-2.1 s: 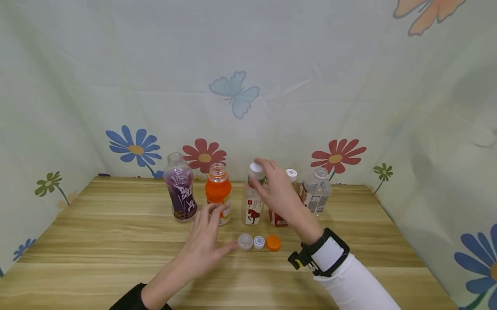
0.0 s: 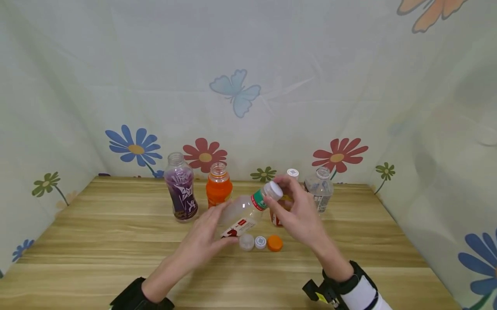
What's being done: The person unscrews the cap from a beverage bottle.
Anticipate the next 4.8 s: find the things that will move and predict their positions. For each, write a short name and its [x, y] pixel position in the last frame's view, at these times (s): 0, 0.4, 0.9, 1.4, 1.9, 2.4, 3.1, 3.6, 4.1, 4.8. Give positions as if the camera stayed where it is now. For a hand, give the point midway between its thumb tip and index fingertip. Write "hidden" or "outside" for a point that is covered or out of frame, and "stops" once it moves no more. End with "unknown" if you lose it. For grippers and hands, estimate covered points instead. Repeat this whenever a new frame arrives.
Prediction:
clear bottle with green neck band: [242, 216] [239, 218] [238, 219] [237, 220] [236, 221] [235, 221] [234, 222] stops
wide white bottle cap: [273, 190] [271, 201] [273, 206] [273, 211] [272, 210] [271, 210] [270, 210] stops
left hand: [238, 217] [235, 220] [235, 221] [234, 222] [233, 223] [233, 223] [232, 223] [231, 225] stops
right hand: [271, 189] [275, 190] [279, 202] [280, 207] [279, 207] [276, 206] [275, 208] [271, 207] [270, 205] [266, 205]

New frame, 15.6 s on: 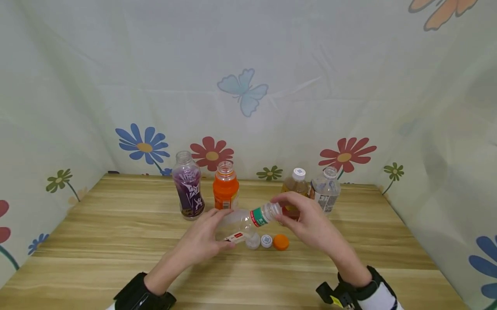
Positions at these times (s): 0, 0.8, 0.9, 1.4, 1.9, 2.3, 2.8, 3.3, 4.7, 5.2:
clear bottle with green neck band: [237, 225] [235, 221] [235, 220] [236, 218] [236, 217] [237, 217] [237, 216] [239, 215] [250, 213] [258, 205]
wide white bottle cap: [275, 210] [284, 209] [285, 211] [291, 222] [294, 236] [294, 240] [293, 240] hidden hidden hidden
right hand: [276, 210] [284, 208] [285, 210] [290, 222] [297, 233] [296, 237] [294, 239] [274, 227] [259, 206] [267, 198]

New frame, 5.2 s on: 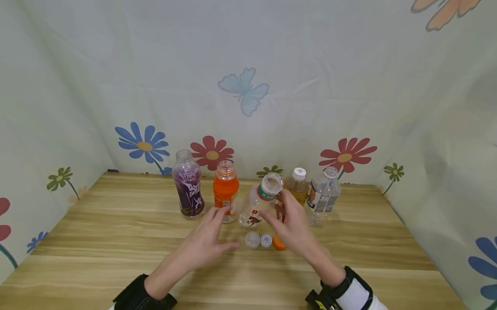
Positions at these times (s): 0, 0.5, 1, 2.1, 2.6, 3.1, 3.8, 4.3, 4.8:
tea bottle with yellow and red label: [295, 195] [295, 195] [295, 195] [295, 195] [295, 195] [290, 202] [290, 207] [289, 211] [284, 216]
right hand: [267, 198] [269, 195] [268, 192] [271, 186] [297, 174] [293, 179] [298, 175] [299, 177] [298, 181]

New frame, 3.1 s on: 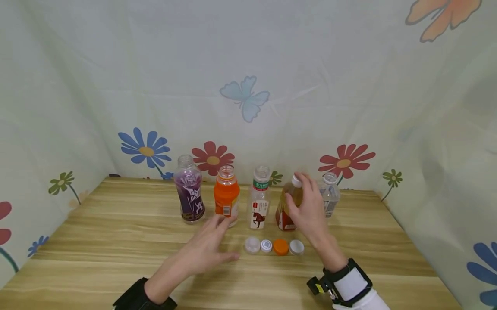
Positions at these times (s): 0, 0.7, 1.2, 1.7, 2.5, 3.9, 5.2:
tea bottle with yellow and red label: [290, 206] [290, 210] [289, 214] [284, 219] [253, 224] [246, 227] [246, 230]
left hand: [242, 233] [243, 234] [244, 234] [245, 232] [248, 224] [245, 226] [243, 229]
right hand: [293, 183] [298, 180] [299, 182] [298, 185] [279, 198] [282, 212] [283, 214]

